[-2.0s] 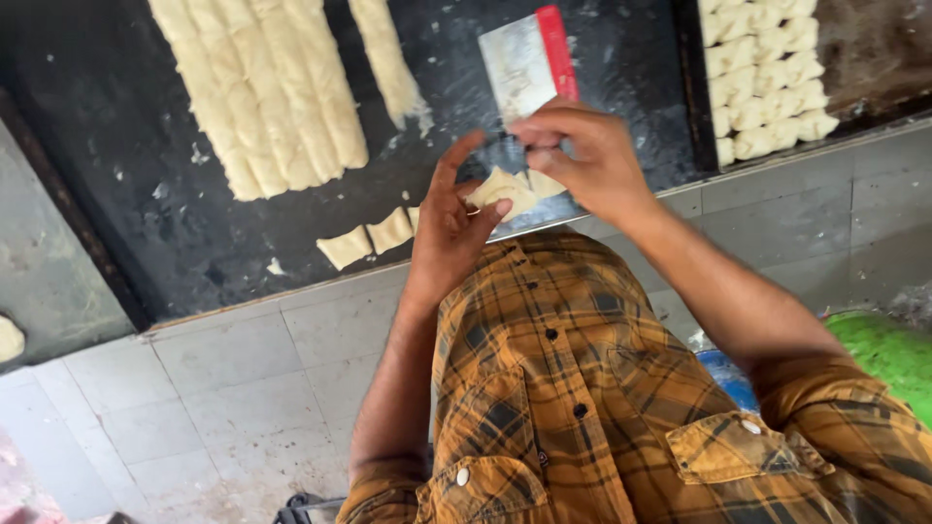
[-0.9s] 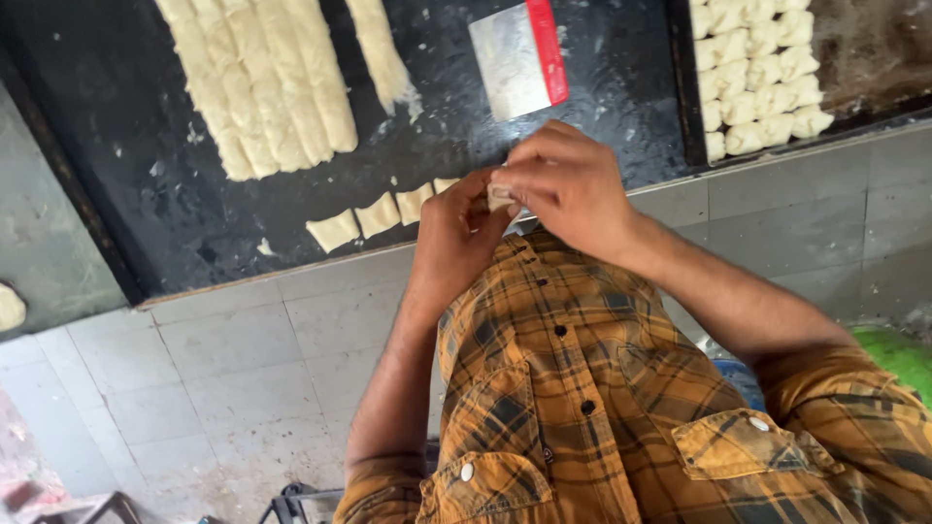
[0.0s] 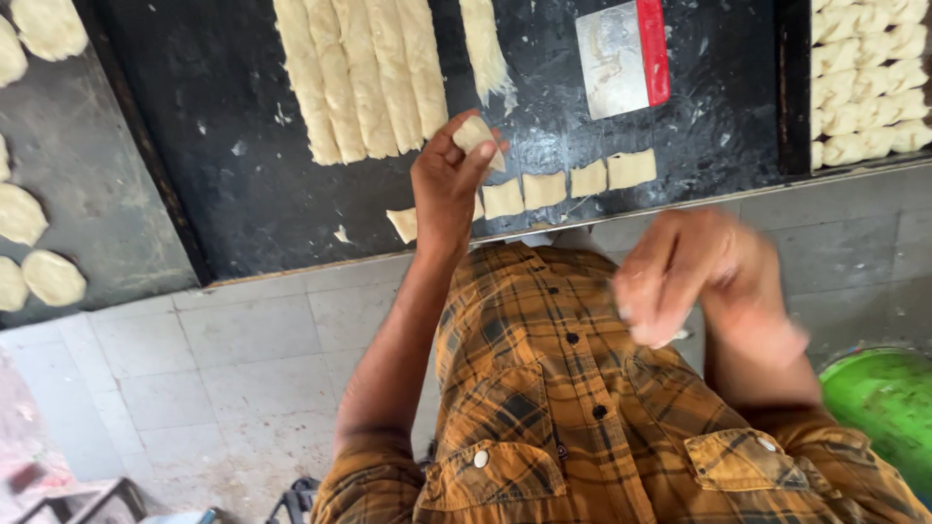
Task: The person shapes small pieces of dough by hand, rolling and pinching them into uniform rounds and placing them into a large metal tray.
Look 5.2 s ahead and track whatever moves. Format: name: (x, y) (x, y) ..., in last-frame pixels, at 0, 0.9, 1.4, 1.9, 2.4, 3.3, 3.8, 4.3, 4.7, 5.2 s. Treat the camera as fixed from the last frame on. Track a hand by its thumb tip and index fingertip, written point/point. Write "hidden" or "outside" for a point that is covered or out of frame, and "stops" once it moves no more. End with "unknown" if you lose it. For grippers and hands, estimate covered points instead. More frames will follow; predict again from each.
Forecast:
small dough piece: (476, 140) (653, 130) hidden hidden hidden hidden hidden hidden hidden hidden
small dough piece: (632, 169) (632, 169) (632, 169) (632, 169) (556, 165) (454, 140) (513, 122) (551, 142) (587, 136) (592, 104)
left hand: (484, 137)/(474, 108) (656, 131)/(662, 117) (688, 106)/(660, 81) (513, 135)/(512, 116) (551, 169)/(551, 153) (464, 149)/(464, 133) (506, 136)/(513, 110) (543, 139)/(554, 121) (570, 161)/(590, 124) (587, 134)/(590, 86)
right hand: (543, 199)/(534, 185) (665, 151)/(657, 90) unknown

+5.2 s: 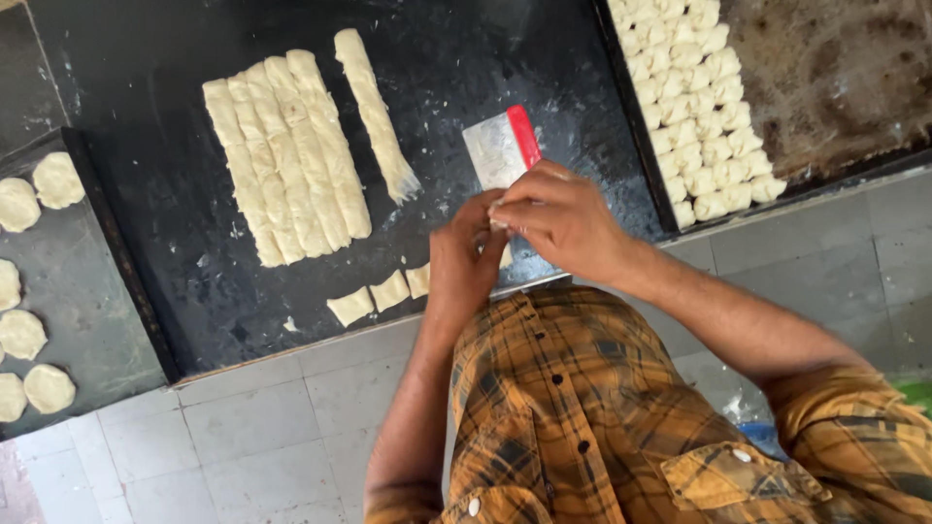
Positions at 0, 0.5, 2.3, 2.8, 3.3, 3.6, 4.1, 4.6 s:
small dough piece: (499, 217) (539, 188) hidden hidden hidden hidden hidden hidden
small dough piece: (510, 248) (510, 248) (510, 248) (514, 239) (382, 253) (364, 230) (435, 184) (489, 186)
left hand: (509, 236)/(502, 196) (525, 199)/(548, 166) (492, 225)/(491, 211) (490, 240)/(487, 225) (394, 250)/(388, 243) (372, 229)/(366, 214) (433, 192)/(439, 169) (486, 191)/(493, 170)
right hand: (514, 226)/(502, 216) (542, 186)/(540, 132) unknown

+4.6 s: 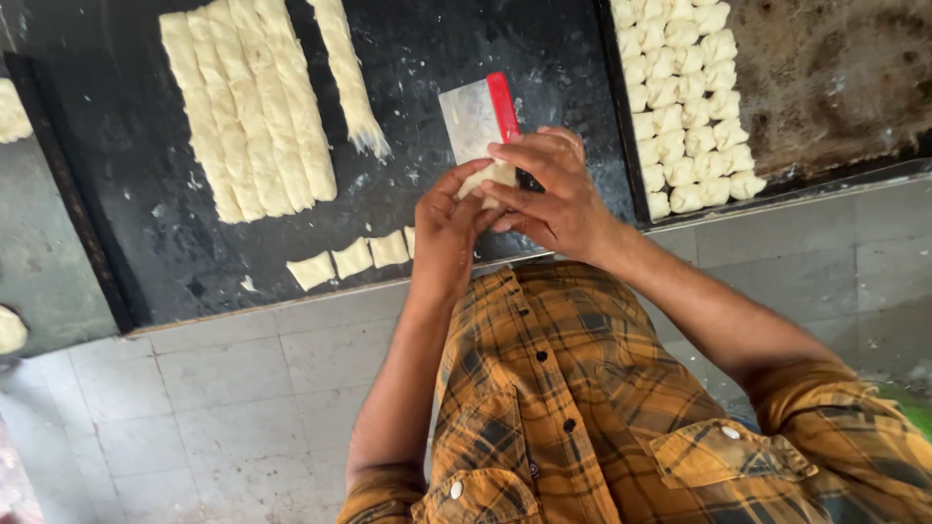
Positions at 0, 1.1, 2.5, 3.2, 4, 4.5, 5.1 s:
small dough piece: (411, 240) hidden hidden (439, 246) (375, 233) (466, 222) (558, 207)
left hand: (484, 185)/(493, 160) (458, 184)/(474, 159) (447, 209)/(442, 190) (448, 250)/(456, 230) (394, 238)/(386, 220) (475, 228)/(471, 193) (549, 214)/(562, 191)
right hand: (496, 212)/(484, 194) (482, 210)/(464, 193) (710, 131)/(708, 107) (475, 251)/(475, 239) (423, 148)/(413, 144) (491, 220)/(476, 208) (558, 227)/(557, 209)

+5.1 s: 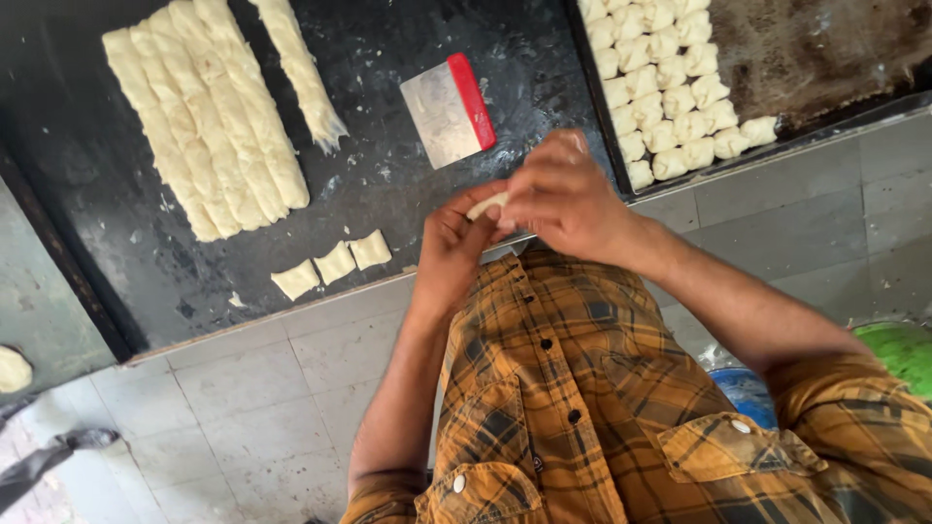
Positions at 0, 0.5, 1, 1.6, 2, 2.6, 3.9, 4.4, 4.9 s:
small dough piece: (488, 205) (493, 199) (491, 194) (647, 160) (753, 121) hidden hidden hidden hidden
small dough piece: (370, 249) (370, 249) (370, 249) (370, 249) (370, 249) (382, 240) (369, 207) (452, 198) (472, 202)
left hand: (493, 209)/(506, 185) (497, 214)/(486, 187) (482, 193)/(498, 168) (600, 180)/(571, 124) (550, 183)/(542, 156) (278, 278)/(276, 261) (369, 212)/(367, 189) (458, 201)/(443, 165) (469, 214)/(482, 181)
right hand: (503, 223)/(497, 205) (514, 197)/(503, 187) (490, 214)/(497, 183) (661, 170)/(649, 143) (745, 126)/(745, 110) (395, 244)/(389, 228) (406, 196)/(383, 176) (460, 189)/(442, 176) (484, 215)/(478, 194)

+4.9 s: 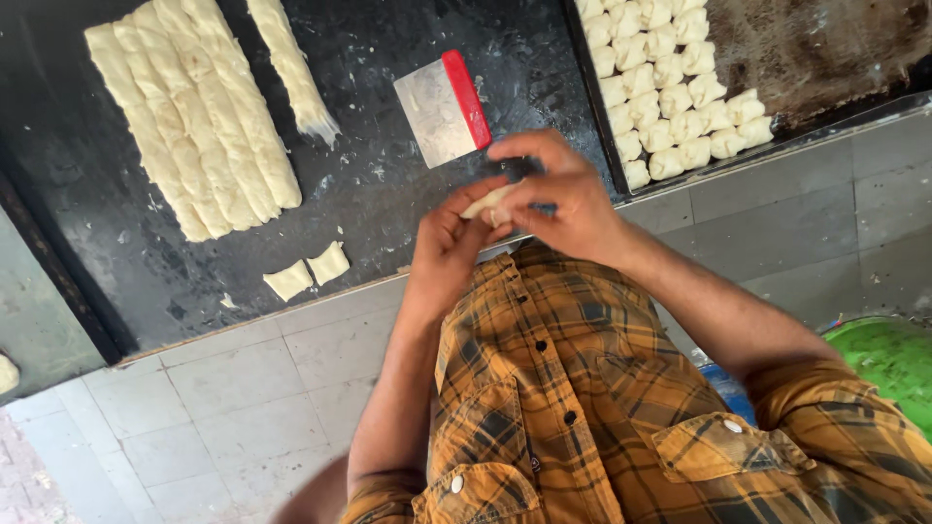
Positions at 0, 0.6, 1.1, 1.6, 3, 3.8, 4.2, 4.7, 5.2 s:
small dough piece: (489, 201) (456, 213) (464, 220) (627, 170) hidden hidden hidden hidden hidden
small dough piece: (328, 263) (328, 263) (328, 263) (328, 263) (385, 283) (371, 250) (420, 212) (490, 221) (504, 221)
left hand: (486, 213)/(499, 179) (463, 224)/(461, 193) (462, 229)/(477, 196) (559, 192)/(557, 154) (362, 287)/(360, 272) (381, 253)/(371, 234) (424, 217)/(422, 189) (492, 218)/(492, 185) (509, 230)/(508, 198)
right hand: (503, 214)/(498, 192) (473, 213)/(456, 202) (472, 224)/(462, 171) (641, 181)/(637, 150) (404, 277)/(401, 262) (418, 118)/(413, 116) (457, 202)/(438, 185) (501, 221)/(485, 210) (522, 209)/(502, 195)

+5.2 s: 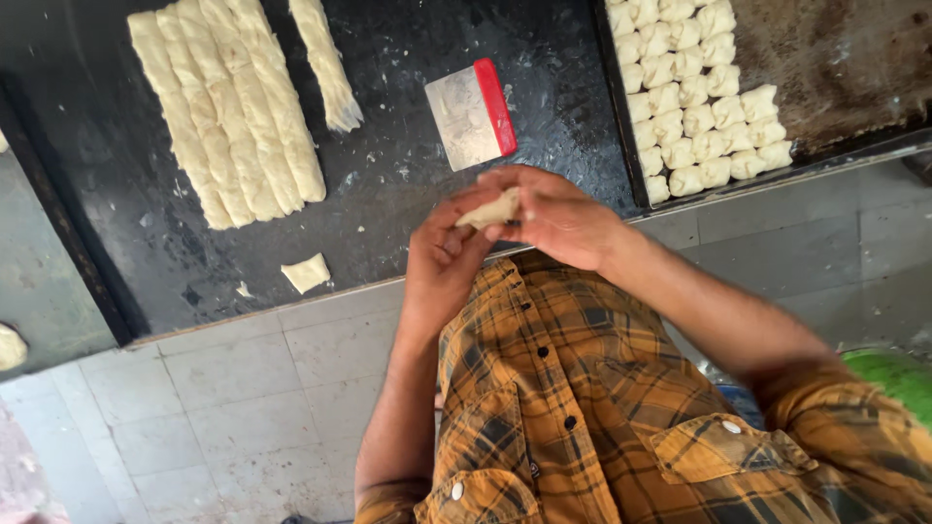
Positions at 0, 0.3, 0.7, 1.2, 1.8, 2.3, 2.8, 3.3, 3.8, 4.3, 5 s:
small dough piece: (491, 211) (485, 203) (464, 200) (698, 158) (838, 60) hidden hidden hidden hidden hidden hidden
small dough piece: (306, 272) (306, 272) (306, 272) (306, 272) (306, 272) (345, 273) (386, 245) (399, 222) (467, 191) (562, 181) (582, 189)
left hand: (495, 221)/(497, 188) (493, 213)/(486, 186) (477, 207)/(492, 176) (630, 177)/(623, 135) (587, 190)/(589, 178) (337, 322)/(329, 309) (400, 242)/(406, 224) (412, 227)/(406, 208) (468, 203)/(471, 182) (539, 195)/(548, 173) (575, 204)/(565, 177)
right hand: (510, 200)/(490, 185) (501, 193)/(493, 181) (484, 223)/(480, 188) (649, 178)/(641, 147) (808, 76)/(808, 53) (372, 261)/(364, 245) (424, 213)/(411, 199) (435, 104)/(428, 94) (484, 197)/(473, 190) (563, 214)/(556, 201) (588, 187)/(581, 176)

